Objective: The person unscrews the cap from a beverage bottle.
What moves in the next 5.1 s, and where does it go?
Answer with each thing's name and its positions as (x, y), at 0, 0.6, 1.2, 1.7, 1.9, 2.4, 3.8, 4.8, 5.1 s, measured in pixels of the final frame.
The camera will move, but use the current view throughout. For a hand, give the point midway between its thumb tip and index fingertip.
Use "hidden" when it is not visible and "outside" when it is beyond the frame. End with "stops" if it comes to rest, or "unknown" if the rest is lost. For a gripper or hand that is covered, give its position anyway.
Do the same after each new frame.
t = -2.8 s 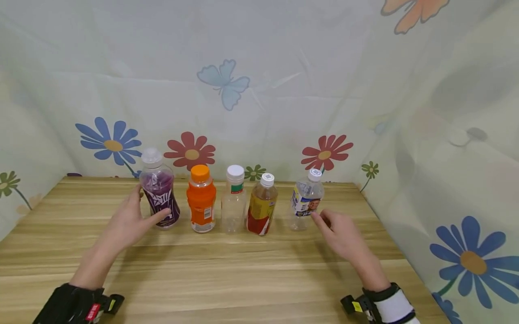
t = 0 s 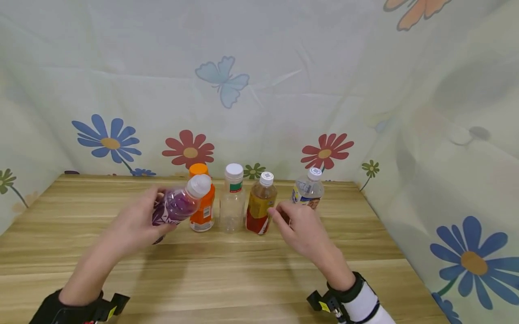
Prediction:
purple-labelled plastic bottle: (174, 208) (198, 219) (214, 227) (218, 229) (220, 229) (222, 232) (224, 233) (223, 226) (223, 226)
translucent white bottle cap: (200, 185) (228, 203) (250, 215) (256, 215) (257, 215) (260, 221) (261, 216) stops
left hand: (180, 207) (199, 220) (217, 228) (224, 229) (225, 230) (227, 232) (231, 235) (227, 228) (228, 227)
right hand: (276, 216) (262, 213) (251, 207) (253, 210) (254, 210) (259, 208) (259, 211) stops

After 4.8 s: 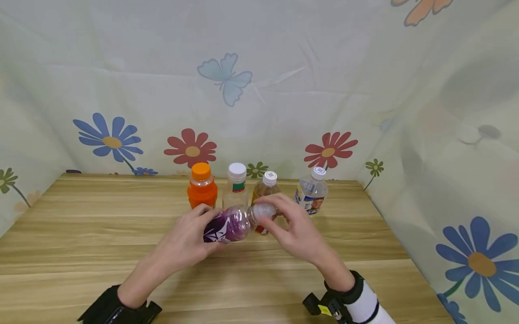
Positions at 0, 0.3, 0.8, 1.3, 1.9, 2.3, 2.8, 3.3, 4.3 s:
right hand: (261, 211) (260, 214) (266, 206) (264, 209) (264, 210) (266, 203) (266, 209) (264, 209) (269, 205)

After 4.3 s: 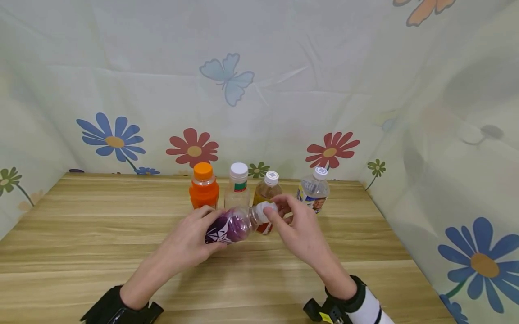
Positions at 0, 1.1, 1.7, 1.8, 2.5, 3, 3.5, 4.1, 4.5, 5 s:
right hand: (271, 205) (266, 208) (270, 207) (270, 208) (267, 210) (266, 211) (271, 203) (269, 211) (267, 212) (265, 213)

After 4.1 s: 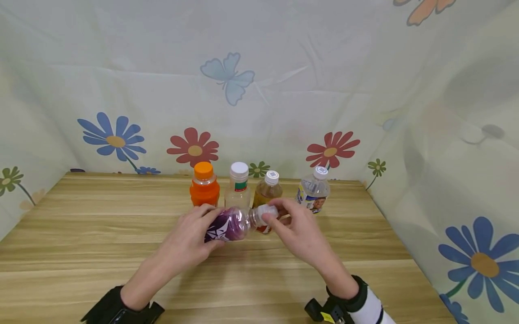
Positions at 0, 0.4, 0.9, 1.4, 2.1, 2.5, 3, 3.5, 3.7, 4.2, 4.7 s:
purple-labelled plastic bottle: (227, 225) (227, 225) (226, 224) (228, 226) (226, 225) (225, 224) (217, 218) (209, 212) (203, 212) (192, 214) (171, 208)
translucent white bottle cap: (267, 214) (266, 214) (265, 213) (266, 216) (266, 215) (265, 212) (268, 211) (260, 224) (258, 229) (256, 247) (255, 251)
left hand: (230, 226) (230, 226) (229, 225) (232, 227) (230, 225) (228, 225) (221, 221) (214, 215) (209, 213) (202, 212) (181, 205)
right hand: (269, 210) (267, 211) (265, 213) (270, 208) (266, 212) (266, 211) (268, 209) (260, 222) (258, 227) (257, 245) (259, 250)

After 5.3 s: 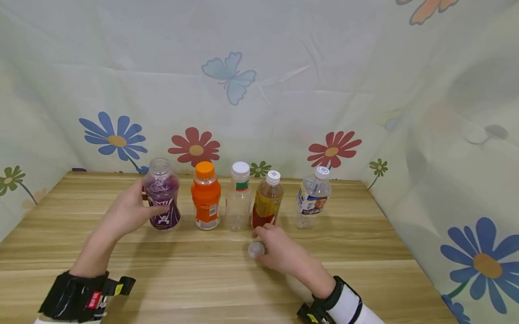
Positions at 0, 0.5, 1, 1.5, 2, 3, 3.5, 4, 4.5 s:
clear bottle with blue and white label: (313, 198) (313, 198) (313, 198) (313, 198) (310, 198) (299, 205) (272, 213) (251, 219) (242, 225)
small white screw cap: (323, 172) (323, 172) (323, 172) (323, 172) (321, 172) (322, 171) (309, 184) (294, 198) (280, 207)
left hand: (170, 191) (165, 187) (164, 185) (157, 181) (160, 176) (176, 179) (210, 195) (238, 224) (244, 226)
right hand: (259, 245) (269, 220) (311, 182) (315, 176) (314, 179) (311, 178) (294, 192) (278, 203) (266, 210)

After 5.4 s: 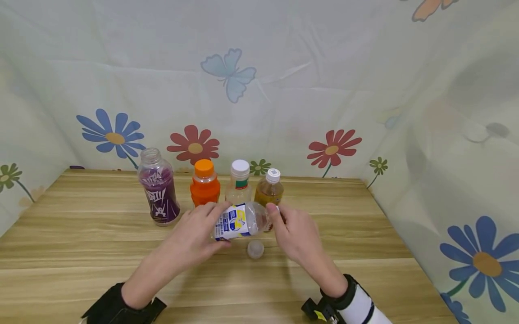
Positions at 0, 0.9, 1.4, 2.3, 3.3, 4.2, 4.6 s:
clear bottle with blue and white label: (236, 221) (234, 223) (231, 226) (227, 223) stops

